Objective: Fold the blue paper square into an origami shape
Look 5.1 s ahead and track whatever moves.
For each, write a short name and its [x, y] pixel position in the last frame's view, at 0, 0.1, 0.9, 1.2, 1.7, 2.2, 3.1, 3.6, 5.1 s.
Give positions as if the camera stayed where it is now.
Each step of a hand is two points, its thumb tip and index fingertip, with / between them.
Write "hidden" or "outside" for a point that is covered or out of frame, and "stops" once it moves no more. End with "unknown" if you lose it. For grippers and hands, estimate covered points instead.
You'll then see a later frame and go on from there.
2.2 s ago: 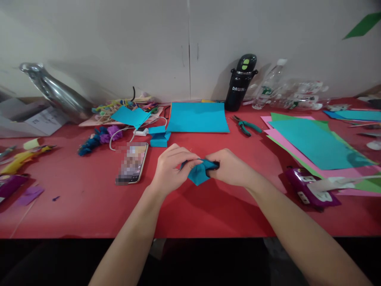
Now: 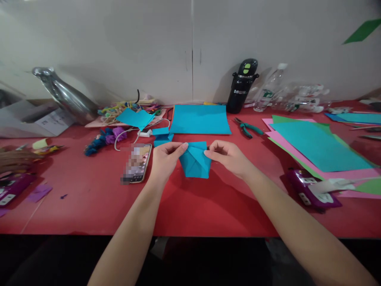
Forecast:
folded blue origami paper: [196, 160] [196, 160] [193, 152] [196, 147] [207, 142] [195, 142] [207, 145] [211, 151] [207, 152]
left hand: [188, 145]/[187, 146] [188, 145]/[186, 146] [181, 140]/[181, 140] [180, 138]/[179, 140] [192, 150]/[190, 151] [179, 140]/[177, 141] [200, 153]/[198, 159] [190, 152]/[195, 153] [188, 156]/[193, 155]
right hand: [206, 152]/[213, 156] [206, 151]/[213, 155] [200, 158]/[199, 143] [207, 148]/[207, 138] [217, 142]/[218, 133] [208, 150]/[205, 150] [215, 138]/[212, 138] [212, 150]/[210, 145] [208, 155]/[204, 144]

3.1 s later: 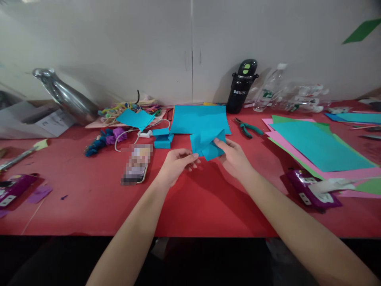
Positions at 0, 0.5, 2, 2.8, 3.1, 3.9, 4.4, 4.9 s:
folded blue origami paper: [207, 145] [212, 152] [208, 152] [210, 155] [210, 157] [211, 155] stops
left hand: [201, 154]/[198, 160] [190, 153]/[195, 153] [188, 156]/[193, 155] [197, 159]/[192, 163] [198, 161]/[194, 164] [200, 159]/[198, 164] stops
right hand: [215, 138]/[212, 139] [212, 151]/[210, 145] [208, 155]/[205, 144] [215, 140]/[216, 148] stops

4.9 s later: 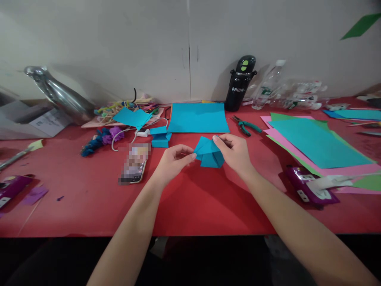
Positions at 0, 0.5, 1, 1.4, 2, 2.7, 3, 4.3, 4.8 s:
folded blue origami paper: [209, 153] [207, 154] [203, 158] [204, 157] [206, 153] [207, 152] [205, 154] [201, 144] [199, 143]
left hand: [198, 155]/[195, 155] [201, 156]/[196, 153] [205, 156]/[204, 157] [205, 162]/[205, 156] [190, 151]/[189, 152] [198, 154]/[196, 158] [198, 154]/[196, 162] [190, 147]/[188, 154] [189, 146]/[188, 151]
right hand: [215, 138]/[214, 147] [213, 139]/[213, 148] [208, 144]/[208, 150] [210, 141]/[210, 148] [214, 138]/[212, 145] [214, 138]/[212, 145] [211, 140]/[210, 144] [217, 139]/[216, 139] [213, 142]/[216, 139]

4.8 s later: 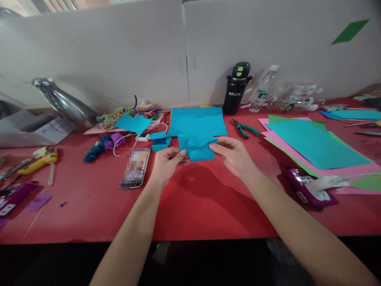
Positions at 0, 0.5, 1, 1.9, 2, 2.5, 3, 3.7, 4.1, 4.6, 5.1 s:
folded blue origami paper: [198, 147] [200, 146] [201, 149] [205, 150] [207, 150] [206, 150] [204, 149] [209, 164] [208, 164] [202, 171] [203, 172]
left hand: [188, 151]/[187, 155] [190, 150]/[188, 157] [191, 151]/[190, 157] [194, 153]/[193, 159] [196, 154]/[195, 160] [196, 154]/[195, 161] [194, 152]/[194, 159] [198, 165]/[196, 171] [199, 164]/[195, 172] [192, 170]/[185, 180] [190, 172]/[203, 172]
right hand: [211, 146]/[214, 143] [213, 143]/[216, 141] [210, 143]/[213, 153] [204, 151]/[205, 148] [201, 153]/[205, 152] [205, 147]/[206, 146] [214, 138]/[215, 135] [210, 144]/[211, 150] [209, 146]/[209, 150] [200, 158]/[203, 159] [200, 158]/[203, 159]

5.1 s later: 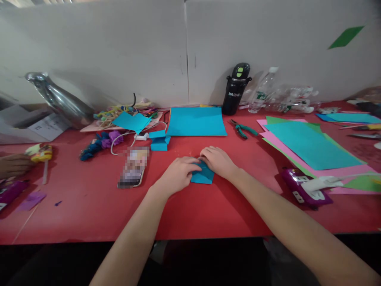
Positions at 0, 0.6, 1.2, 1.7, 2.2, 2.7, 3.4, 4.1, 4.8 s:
folded blue origami paper: [202, 172] [204, 169] [204, 166] [205, 166] [206, 165] [206, 162] [196, 152] [197, 150] [199, 149]
left hand: [190, 171]/[203, 171] [194, 173]/[206, 166] [193, 175]/[208, 165] [188, 181]/[205, 165] [203, 181]/[205, 165] [204, 176]/[205, 158] [194, 156]/[192, 150] [186, 151]/[184, 146] [191, 154]/[187, 149]
right hand: [199, 158]/[202, 158] [199, 153]/[202, 156] [203, 160]/[209, 161] [213, 157]/[221, 158] [218, 147]/[223, 156] [208, 154]/[211, 151] [210, 150]/[210, 147] [214, 147]/[211, 149] [210, 143]/[208, 149]

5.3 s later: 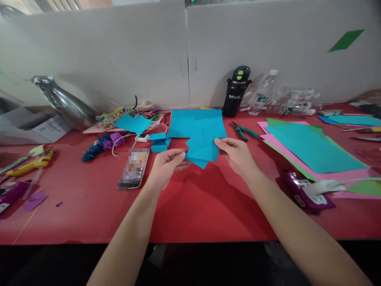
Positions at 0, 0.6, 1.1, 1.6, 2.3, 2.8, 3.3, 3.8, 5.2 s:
folded blue origami paper: [202, 149] [197, 158] [200, 174] [201, 172] [203, 174] [203, 176] [203, 166] [205, 162] [209, 156]
left hand: [186, 153]/[186, 151] [182, 150]/[180, 145] [194, 159]/[193, 155] [195, 159]/[195, 153] [197, 161]/[197, 154] [198, 161]/[194, 151] [194, 158]/[192, 155] [196, 160]/[192, 153] [198, 160]/[195, 152]
right hand: [216, 141]/[216, 144] [206, 165]/[203, 158] [199, 162]/[200, 161] [200, 155]/[204, 156] [199, 157]/[201, 157] [199, 158]/[198, 159] [205, 149]/[205, 154] [209, 147]/[209, 149] [217, 140]/[216, 141]

